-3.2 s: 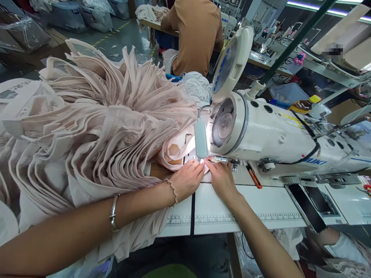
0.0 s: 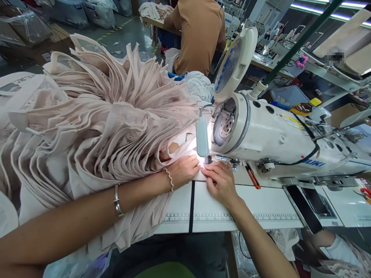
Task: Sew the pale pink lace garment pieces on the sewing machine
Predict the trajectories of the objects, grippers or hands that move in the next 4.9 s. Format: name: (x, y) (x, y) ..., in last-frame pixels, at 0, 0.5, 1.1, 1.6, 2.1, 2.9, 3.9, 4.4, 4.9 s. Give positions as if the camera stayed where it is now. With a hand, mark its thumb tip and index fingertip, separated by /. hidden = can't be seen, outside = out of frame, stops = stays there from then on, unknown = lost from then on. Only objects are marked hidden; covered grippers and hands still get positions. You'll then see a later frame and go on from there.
pale pink lace garment piece: (183, 147) (181, 144) (180, 145) (183, 143) (183, 141) (186, 139) (184, 138) (184, 135) (186, 129)
left hand: (198, 166)/(194, 171) (191, 165)/(199, 166) (193, 163)/(193, 166) (194, 163)/(194, 160) (192, 157)/(193, 160) (193, 157)/(194, 162) (189, 157)/(189, 164) (184, 150)/(188, 149) (191, 157)/(188, 161)
right hand: (211, 173)/(201, 171) (212, 171)/(201, 171) (212, 169)/(201, 164) (213, 170)/(201, 159) (214, 162)/(205, 157) (215, 168)/(203, 157) (213, 169)/(202, 156) (210, 165)/(202, 155) (207, 166)/(203, 164)

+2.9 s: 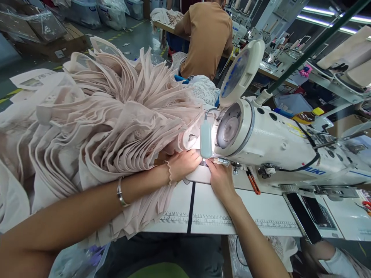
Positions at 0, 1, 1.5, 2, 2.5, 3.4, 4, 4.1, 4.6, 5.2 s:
pale pink lace garment piece: (189, 141) (187, 140) (188, 137) (190, 131) hidden hidden hidden hidden hidden hidden
pale pink lace garment piece: hidden hidden hidden hidden (170, 175) (179, 166) (185, 155) (184, 154) (183, 155) (182, 157)
bundle of pale pink lace garments: (110, 124) (110, 124) (110, 124) (110, 124) (109, 131) (111, 127) stops
left hand: (195, 159)/(195, 164) (192, 159)/(190, 165) (187, 151)/(190, 151) (193, 159)/(190, 162) (163, 194)/(153, 186) (179, 194)/(187, 193) (187, 167)/(186, 171) (187, 165)/(184, 170) (194, 172)/(204, 171) (191, 172)/(199, 167)
right hand: (216, 171)/(204, 160) (214, 172)/(203, 158) (211, 168)/(204, 158) (208, 168)/(204, 166) (170, 186)/(180, 187) (192, 171)/(190, 167) (200, 182)/(192, 182) (200, 183)/(192, 182) (212, 185)/(203, 181) (216, 168)/(216, 170)

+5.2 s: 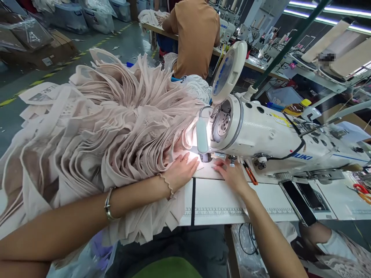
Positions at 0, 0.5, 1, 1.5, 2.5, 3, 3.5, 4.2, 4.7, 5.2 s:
pale pink lace garment piece: (181, 154) (182, 157) (182, 161) (184, 163) (181, 160) (181, 162) (181, 162) (180, 159) (184, 146) (186, 145)
left hand: (190, 168)/(198, 163) (193, 168)/(197, 164) (195, 172)/(201, 165) (193, 175)/(206, 170) (196, 166)/(196, 169) (200, 171)/(205, 166) (200, 168)/(204, 165) (199, 165)/(203, 163) (194, 159)/(192, 164) (199, 155)/(195, 161)
right hand: (215, 163)/(214, 165) (210, 168)/(208, 170) (215, 165)/(210, 164) (206, 167)/(206, 166) (205, 167)/(202, 162) (213, 166)/(202, 157) (213, 165)/(202, 157) (214, 165)/(203, 160) stops

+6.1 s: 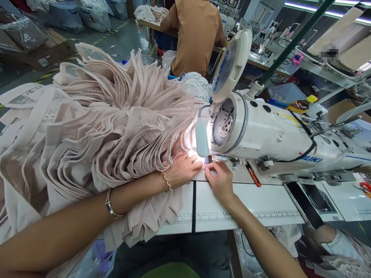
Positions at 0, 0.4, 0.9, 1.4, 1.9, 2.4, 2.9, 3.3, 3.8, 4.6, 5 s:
pale pink lace garment piece: (185, 147) (185, 148) (185, 145) (184, 145) (185, 144) (187, 143) (187, 140) (189, 138) (187, 139) (186, 151) (186, 152)
left hand: (196, 166)/(195, 170) (197, 166)/(195, 169) (193, 166)/(198, 165) (194, 161)/(193, 166) (194, 163)/(190, 171) (184, 161)/(187, 167) unknown
right hand: (209, 166)/(205, 171) (211, 174)/(200, 171) (213, 171)/(201, 171) (213, 172)/(201, 167) (214, 169)/(201, 160) (216, 168)/(205, 158) (216, 168)/(205, 163) (218, 169)/(206, 157) (216, 169)/(203, 157) stops

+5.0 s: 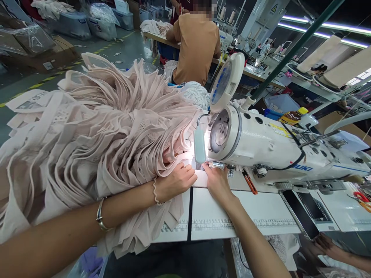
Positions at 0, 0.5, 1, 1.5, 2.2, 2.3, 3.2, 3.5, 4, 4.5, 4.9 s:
pale pink lace garment piece: hidden hidden (182, 177) (181, 168) (183, 163) (183, 169) (183, 167) (182, 166) (179, 172) (179, 169) (179, 168)
left hand: (190, 172)/(187, 180) (181, 168)/(188, 167) (195, 189)/(201, 183) (193, 180)/(196, 176) (190, 172)/(198, 170) (192, 178)/(202, 175) (197, 179)/(200, 178) (195, 175)/(194, 180) (199, 179)/(203, 174) (198, 177)/(203, 173) (198, 176)/(202, 171)
right hand: (211, 174)/(200, 163) (206, 167)/(206, 166) (232, 173)/(228, 173) (210, 176)/(208, 179) (205, 173)/(204, 172) (205, 175)/(204, 174) (205, 181)/(200, 171) (208, 175)/(200, 168) (212, 175)/(200, 165) stops

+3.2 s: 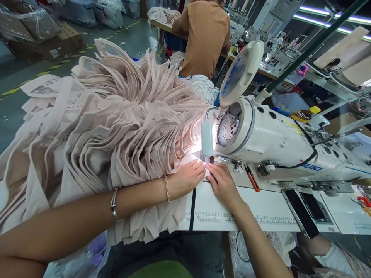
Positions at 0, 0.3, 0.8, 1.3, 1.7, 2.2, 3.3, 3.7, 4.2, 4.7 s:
pale pink lace garment piece: (187, 161) (186, 160) (183, 165) (182, 162) (182, 161) (183, 160) (188, 150) stops
left hand: (201, 173)/(203, 172) (199, 169)/(197, 174) (202, 173)/(207, 169) (201, 171)/(207, 168) (202, 170)/(205, 166) (202, 169)/(206, 165) (205, 159)/(200, 160) (199, 165)/(199, 170) stops
right hand: (208, 175)/(203, 165) (212, 170)/(204, 163) (215, 170)/(204, 159) (215, 170)/(204, 162) (215, 169)/(204, 161) (213, 168)/(204, 162) (214, 170)/(205, 163) (206, 170)/(204, 172) (210, 170)/(205, 169) (214, 173)/(202, 173)

